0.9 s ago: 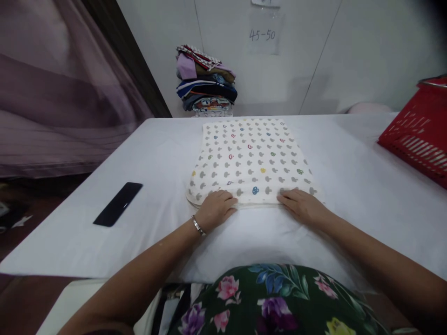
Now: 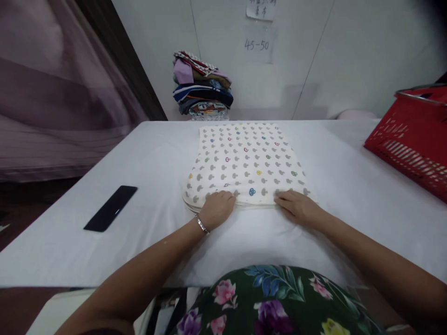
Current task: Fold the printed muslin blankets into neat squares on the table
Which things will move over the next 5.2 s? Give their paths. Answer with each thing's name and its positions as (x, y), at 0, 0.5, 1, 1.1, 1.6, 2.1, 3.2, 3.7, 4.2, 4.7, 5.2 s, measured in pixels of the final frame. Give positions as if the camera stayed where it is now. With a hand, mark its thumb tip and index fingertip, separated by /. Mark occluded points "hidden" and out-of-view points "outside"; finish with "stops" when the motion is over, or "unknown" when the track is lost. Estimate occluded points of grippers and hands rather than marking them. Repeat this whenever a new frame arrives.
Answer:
cream mushroom-print muslin blanket: (246, 163) (245, 161) (246, 162) (247, 162) (246, 163) (244, 161) (246, 166) (249, 170) (246, 174) (249, 170) (248, 167)
left hand: (231, 203)/(232, 203) (228, 198)/(231, 199) (231, 207)/(233, 208) (232, 208)/(233, 208) (228, 209)/(235, 207) (215, 202)/(222, 203) (219, 216)/(228, 211) (201, 218)/(205, 218) (198, 226)/(203, 219) (191, 213)/(192, 212) (191, 187)/(189, 184)
right hand: (282, 207)/(273, 202) (283, 204)/(273, 198) (288, 205)/(279, 203) (287, 206)/(278, 203) (288, 205)/(277, 201) (297, 200)/(286, 195) (314, 213)/(301, 207) unknown

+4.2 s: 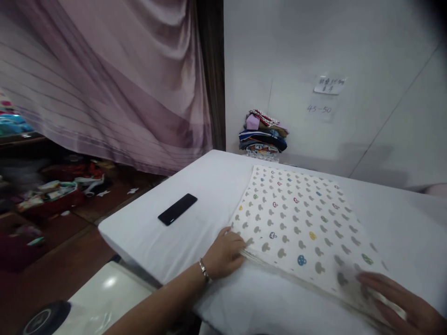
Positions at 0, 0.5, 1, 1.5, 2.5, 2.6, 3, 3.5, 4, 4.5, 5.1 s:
cream mushroom-print muslin blanket: (303, 221) (306, 218) (302, 214) (293, 210) (293, 209) (293, 209) (292, 210) (295, 211) (295, 212) (293, 210) (292, 209)
left hand: (244, 255)/(249, 250) (238, 238)/(239, 238) (241, 213)/(239, 209) (235, 215)/(234, 211) (243, 200)/(244, 200) (243, 200)/(242, 198) (238, 197)/(239, 198) (243, 194)/(243, 199) (246, 192)/(245, 198) stops
right hand: (361, 290)/(345, 271) (266, 252)/(259, 232) (251, 212)/(257, 201) (247, 202)/(252, 194) (244, 190)/(248, 194) (245, 192)/(248, 194) (249, 191)/(250, 194) (250, 191)/(252, 194) (248, 192)/(249, 194) (250, 182)/(251, 185) (250, 186)/(251, 188)

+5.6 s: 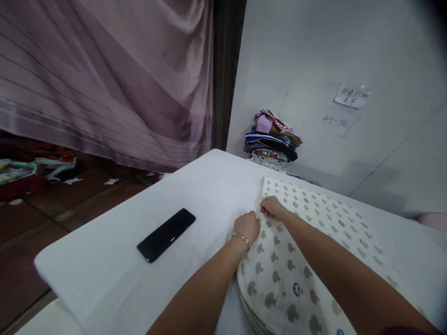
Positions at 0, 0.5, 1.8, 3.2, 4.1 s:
right hand: (261, 206)/(261, 209) (259, 206)/(260, 208) (255, 204)/(261, 209) (266, 199)/(260, 194) (265, 199)/(263, 200)

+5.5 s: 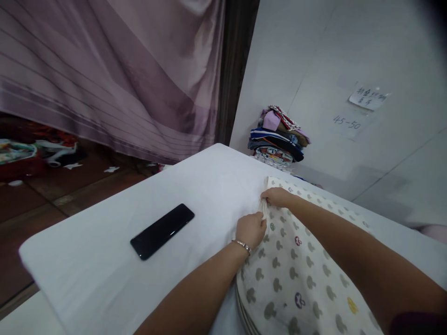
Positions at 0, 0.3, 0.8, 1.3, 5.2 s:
cream mushroom-print muslin blanket: (325, 258) (325, 258) (325, 257) (325, 259) (342, 274)
right hand: (268, 200)/(262, 200) (269, 199)/(265, 199) (267, 200)/(260, 198) (267, 198)/(262, 198) outside

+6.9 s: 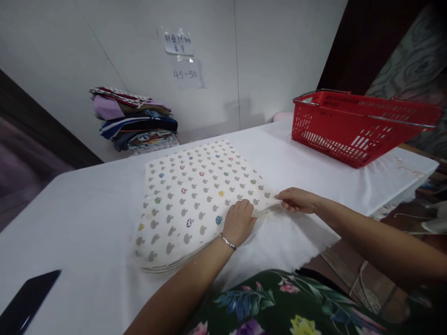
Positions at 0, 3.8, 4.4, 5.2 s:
cream mushroom-print muslin blanket: (199, 194) (197, 210) (201, 210) (204, 203)
left hand: (254, 218)/(253, 213) (144, 304)/(155, 281) (157, 302)/(157, 294) (158, 288)/(166, 287)
right hand: (274, 197)/(283, 201) (262, 231)/(257, 227) (168, 291)/(172, 289) (167, 283)/(171, 286)

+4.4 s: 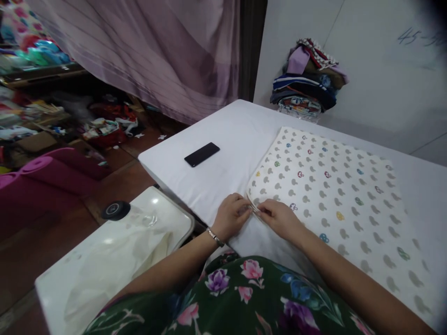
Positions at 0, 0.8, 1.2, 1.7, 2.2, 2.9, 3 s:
right hand: (258, 212)/(257, 214) (261, 208)/(259, 212) (259, 202)/(257, 208) (263, 198)/(263, 203) (252, 205)/(252, 210) stops

